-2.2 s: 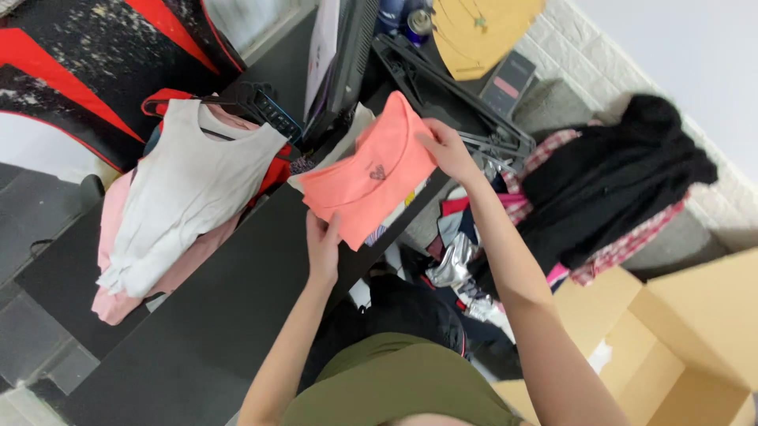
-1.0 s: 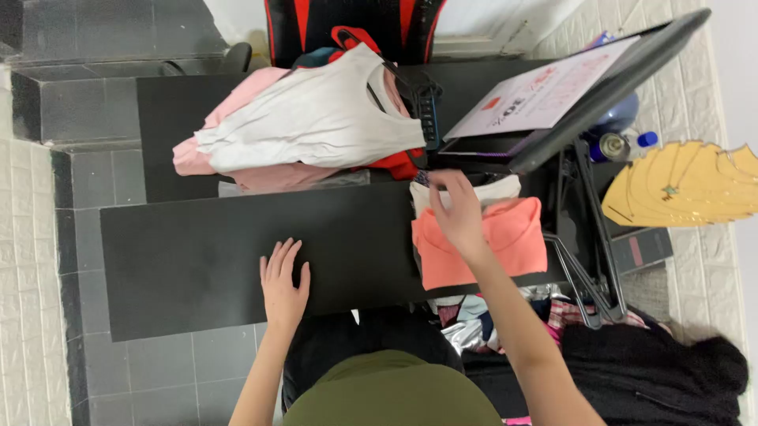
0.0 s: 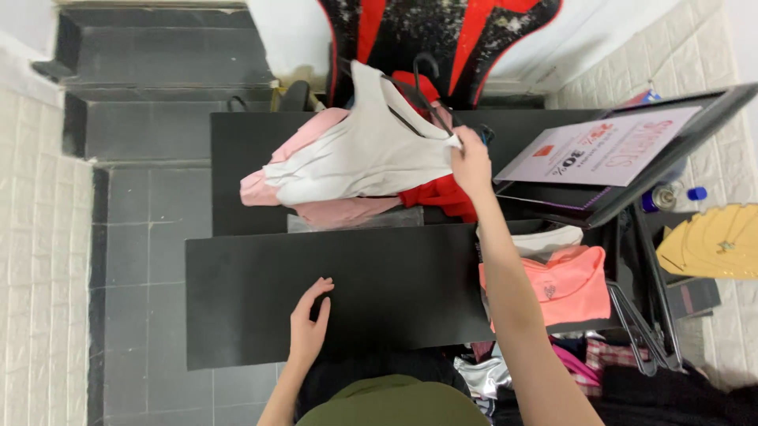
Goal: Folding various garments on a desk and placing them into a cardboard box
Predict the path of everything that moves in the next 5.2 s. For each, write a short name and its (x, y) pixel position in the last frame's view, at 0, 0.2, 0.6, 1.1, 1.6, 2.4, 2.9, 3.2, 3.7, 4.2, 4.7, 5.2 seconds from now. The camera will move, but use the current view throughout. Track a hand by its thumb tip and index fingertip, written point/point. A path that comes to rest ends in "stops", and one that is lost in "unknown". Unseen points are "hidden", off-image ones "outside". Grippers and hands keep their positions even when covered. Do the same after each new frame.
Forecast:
white sleeveless top: (361, 148) (314, 139) (95, 252) outside outside outside (397, 382) (432, 393) (452, 410) (434, 393) (419, 340) (389, 343)
black plastic hanger: (412, 99) (316, 71) outside outside outside (410, 282) (657, 362) (630, 305) (649, 338) (627, 336) stops
left hand: (325, 300)/(332, 288) (283, 308)/(292, 297) (234, 366)/(235, 355) outside outside outside (418, 423)/(415, 416) outside/(446, 425) outside outside (369, 284)/(373, 278) (314, 320)/(343, 288)
right hand: (458, 151)/(450, 142) (389, 123)/(389, 124) (93, 270)/(86, 253) outside outside (457, 405)/(449, 370) (649, 379)/(664, 354) (629, 308)/(645, 289) (629, 348)/(645, 338) (467, 408)/(476, 398) outside/(566, 403) outside

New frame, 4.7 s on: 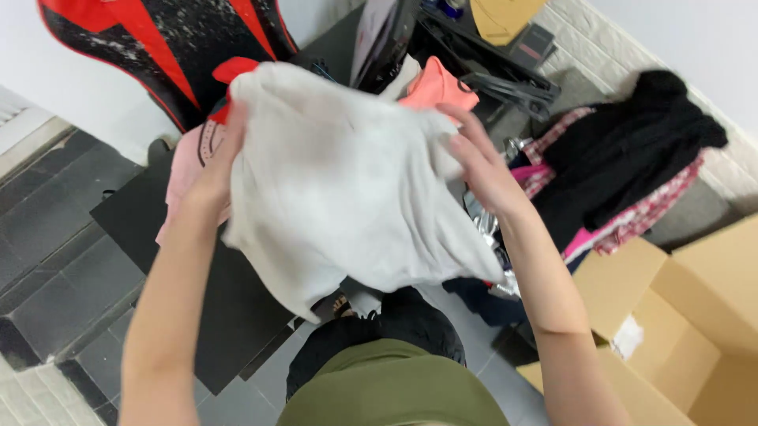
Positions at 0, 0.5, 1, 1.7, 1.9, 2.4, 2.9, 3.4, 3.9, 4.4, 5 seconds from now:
white sleeveless top: (349, 189) (335, 217) (333, 232) (341, 132) (331, 137) (348, 188) (354, 185) (310, 221) (293, 232) (285, 241) (291, 238)
left hand: (273, 172)/(279, 173) (247, 219)/(260, 193) (193, 151)/(210, 142) (215, 35)/(216, 31) (208, 90)/(211, 84) (287, 159)/(294, 141) (307, 159)/(308, 152) (188, 257)/(193, 249) (260, 274)/(229, 253) (231, 301)/(205, 286) (252, 363)/(243, 364)
right hand: (439, 147)/(432, 112) (445, 223)/(447, 185) (451, 274)/(438, 247) (475, 205)/(479, 197) (416, 246)/(417, 241) (377, 237)/(384, 226) (356, 245)/(363, 236) (274, 341)/(269, 321) (309, 220)/(323, 188) (334, 208)/(337, 182) (392, 241)/(398, 231)

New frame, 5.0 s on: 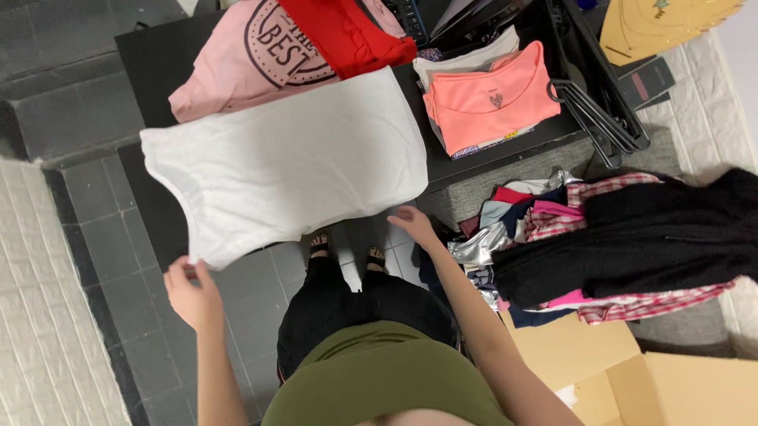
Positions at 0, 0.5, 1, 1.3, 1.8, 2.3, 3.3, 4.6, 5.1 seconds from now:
white sleeveless top: (290, 163) (295, 170) (304, 180) (304, 184) (288, 162) (290, 152) (285, 149) (285, 150) (291, 157)
left hand: (199, 264)/(189, 261) (217, 256)/(207, 267) (198, 263)/(195, 271) (198, 270)/(203, 278) (161, 237)/(160, 251) (206, 214)/(182, 204) (241, 96)/(224, 121) (243, 142)/(249, 128) (250, 166)/(247, 163)
right hand: (388, 214)/(399, 207) (384, 220)/(397, 199) (408, 248)/(410, 231) (423, 245)/(420, 236) (417, 136)/(418, 135) (403, 166)/(413, 150) (362, 151)/(365, 128) (385, 96)/(376, 86) (390, 141)/(393, 137)

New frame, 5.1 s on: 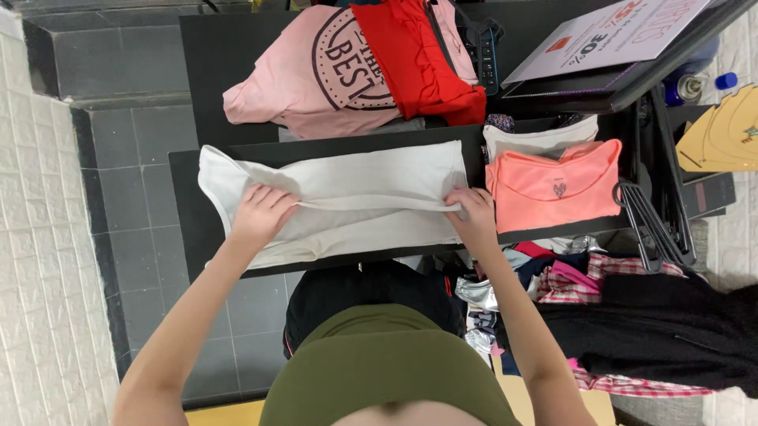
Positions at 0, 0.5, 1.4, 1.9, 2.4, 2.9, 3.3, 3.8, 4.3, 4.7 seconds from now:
white sleeveless top: (341, 204) (344, 208) (338, 210) (342, 210) (355, 209) (365, 214) (338, 211) (331, 201) (345, 202) (385, 200)
left hand: (298, 204)/(296, 200) (292, 193)/(282, 180) (208, 174)/(205, 171) (216, 185)/(224, 187) (458, 175)/(462, 172) (458, 141)/(452, 147) (366, 165)/(364, 167) (258, 191)/(231, 174) (276, 179)/(261, 178) (407, 153)/(393, 136)
right hand: (443, 206)/(448, 205) (445, 173)/(452, 162) (425, 189)/(427, 164) (437, 190)/(450, 173) (442, 223)/(476, 214) (458, 215)/(467, 205) (368, 246)/(383, 219) (270, 278)/(265, 250) (315, 251)/(306, 237) (419, 230)/(429, 213)

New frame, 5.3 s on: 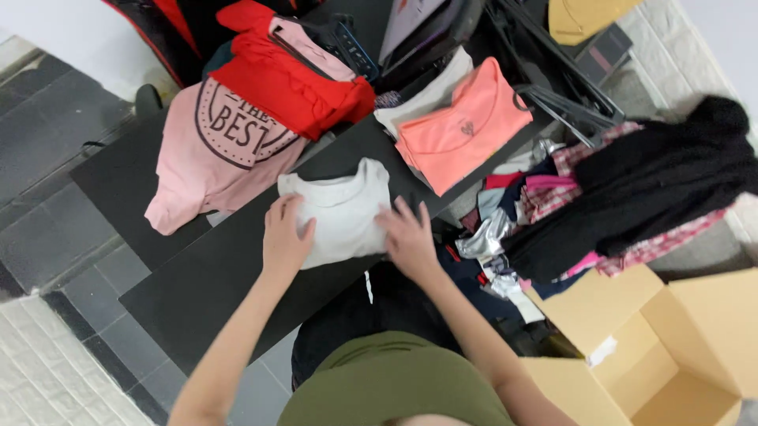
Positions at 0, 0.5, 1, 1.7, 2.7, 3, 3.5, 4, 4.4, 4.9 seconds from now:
white sleeveless top: (339, 215) (342, 224) (435, 165) (465, 120) (442, 142) (443, 148) (435, 182) (490, 274) (543, 411) outside
black plastic hanger: (563, 112) (563, 112) (563, 112) (563, 112) (553, 92) (551, 98) (551, 98) (551, 98) hidden hidden
folded clothes stack with coral top: (462, 130) (462, 130) (462, 130) (462, 130) (440, 158) (439, 165) (429, 198) (469, 282) (509, 403) outside
left hand: (312, 222)/(301, 202) (330, 235)/(305, 236) (418, 182)/(384, 161) (448, 146)/(404, 147) (443, 152)/(413, 168) (456, 148)/(413, 169) (435, 184)/(403, 185) (485, 268)/(462, 255) (555, 407)/(527, 374) outside
right hand: (388, 233)/(376, 219) (362, 230)/(371, 214) (484, 164)/(488, 134) (511, 125)/(536, 113) (544, 88)/(544, 88) (489, 141)/(497, 121) (473, 174)/(467, 185) (522, 299)/(506, 292) outside outside

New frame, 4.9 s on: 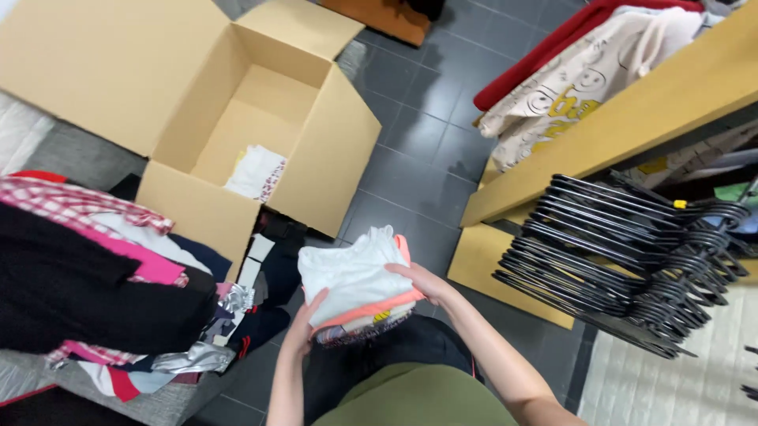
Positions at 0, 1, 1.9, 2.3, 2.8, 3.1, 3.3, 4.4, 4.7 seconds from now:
white sleeveless top: (353, 277) (284, 128) (221, 125) (223, 148) (235, 159) (238, 163) (244, 167) stops
folded clothes stack with coral top: (360, 302) (290, 151) (238, 133) (238, 155) (247, 167) (250, 166) (250, 166) (250, 166) hidden
left hand: (324, 294)/(330, 287) (261, 147)/(269, 161) (227, 140)/(227, 159) (231, 169)/(226, 180) (246, 179)/(222, 181) (267, 181)/(238, 169) (274, 188)/(244, 176) (281, 186)/(271, 183) (305, 240)/(297, 244)
right hand: (385, 267)/(375, 268) (312, 124)/(316, 138) (235, 119)/(249, 125) (245, 148)/(248, 153) (263, 158)/(260, 148) (266, 170)/(238, 161) (269, 175)/(242, 167) (283, 162)/(265, 158) (271, 174)/(261, 175)

